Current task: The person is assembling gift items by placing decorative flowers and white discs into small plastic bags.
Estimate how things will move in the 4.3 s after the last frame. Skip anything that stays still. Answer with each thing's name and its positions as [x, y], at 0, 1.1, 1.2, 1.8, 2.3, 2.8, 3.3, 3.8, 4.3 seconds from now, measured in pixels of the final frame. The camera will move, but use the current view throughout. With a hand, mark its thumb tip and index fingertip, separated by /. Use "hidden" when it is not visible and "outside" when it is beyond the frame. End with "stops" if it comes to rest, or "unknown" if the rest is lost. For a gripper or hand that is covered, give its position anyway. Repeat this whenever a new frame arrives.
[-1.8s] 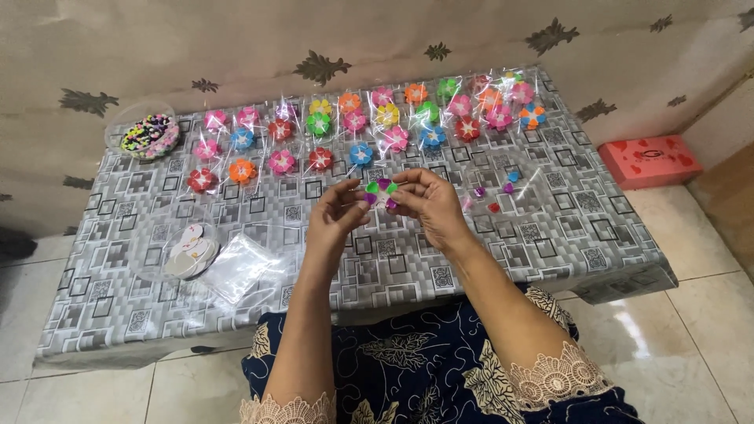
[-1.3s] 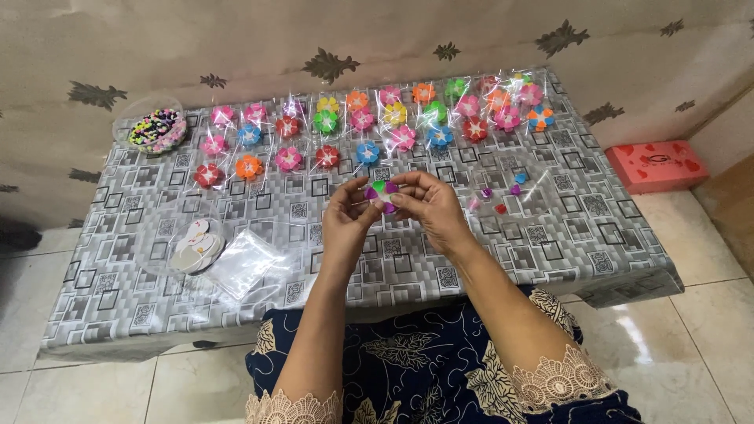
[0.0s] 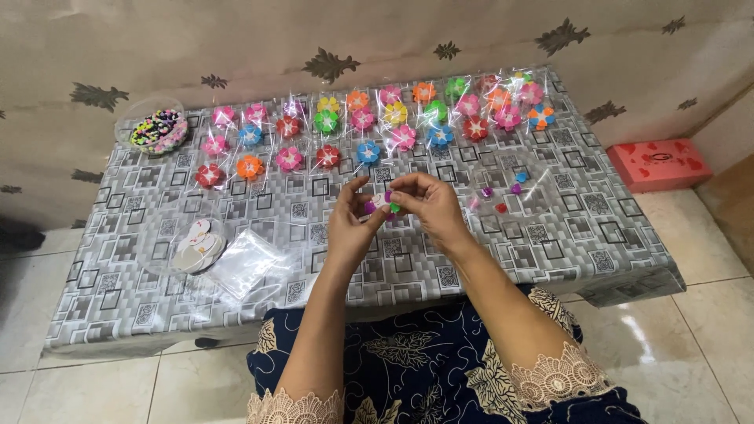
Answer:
white disc with purple and green petals: [382, 206] [375, 202] [368, 202] [364, 197] [372, 201] [376, 205] [386, 212] [378, 208] [380, 209]
left hand: [386, 209]/[364, 179] [375, 203]/[359, 179] [368, 199]/[353, 178] [371, 203]/[349, 173] [342, 188]/[358, 176] [336, 185]/[371, 183] [354, 188]/[379, 189] [377, 209]/[372, 186] [346, 187]/[369, 183]
right hand: [386, 196]/[389, 182] [382, 196]/[383, 188] [387, 196]/[386, 191] [491, 197]/[484, 194] [506, 171]/[504, 169] [505, 177]/[493, 171] [504, 209]/[503, 211] [520, 173]/[515, 162] [488, 195]/[484, 193]

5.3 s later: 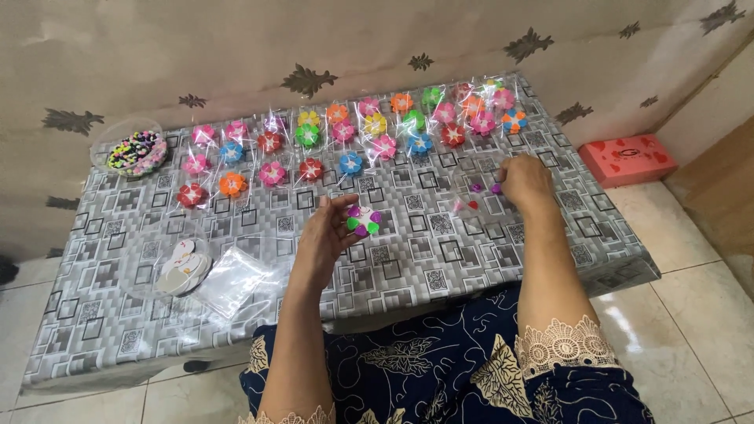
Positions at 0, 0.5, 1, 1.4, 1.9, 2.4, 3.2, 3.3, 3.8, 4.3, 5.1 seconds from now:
white disc with purple and green petals: [364, 221] [357, 215] [350, 213] [357, 217] [361, 218] [365, 222] [366, 223] [366, 224] [365, 223] [366, 223] [352, 222]
small pink petal piece: [457, 207] [457, 207] [457, 207] [457, 207] [455, 198] [454, 194] [469, 194] stops
left hand: [320, 197]/[356, 197] [349, 216]/[343, 191] [349, 218]/[341, 191] [351, 218]/[347, 196] [351, 217]/[350, 198] [306, 196]/[351, 199] [314, 195]/[358, 199] [314, 195]/[358, 200] [312, 195]/[357, 200] [312, 195]/[357, 200] [353, 231]/[341, 193]
right hand: [511, 183]/[500, 185] [504, 157]/[501, 154] [448, 179]/[440, 173] [464, 208]/[452, 208] [463, 196]/[458, 190] [459, 193]/[454, 191] [473, 187]/[472, 189] [472, 182]/[471, 182] [477, 174]/[474, 166] [478, 177]/[476, 171] [380, 208]/[374, 203]

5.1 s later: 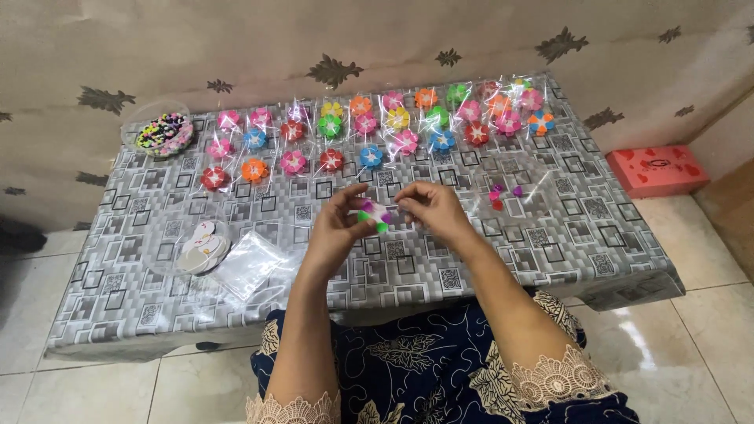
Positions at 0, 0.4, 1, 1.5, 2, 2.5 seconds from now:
white disc with purple and green petals: [373, 217] [378, 225] [380, 200] [375, 210] stops
left hand: [375, 226]/[364, 187] [376, 233]/[357, 177] [370, 206]/[357, 184] [377, 214]/[365, 185] stops
right hand: [402, 204]/[397, 199] [383, 219]/[383, 218] [386, 196]/[387, 198] [389, 193]/[386, 194] [383, 202]/[384, 202] [380, 204]/[380, 203]

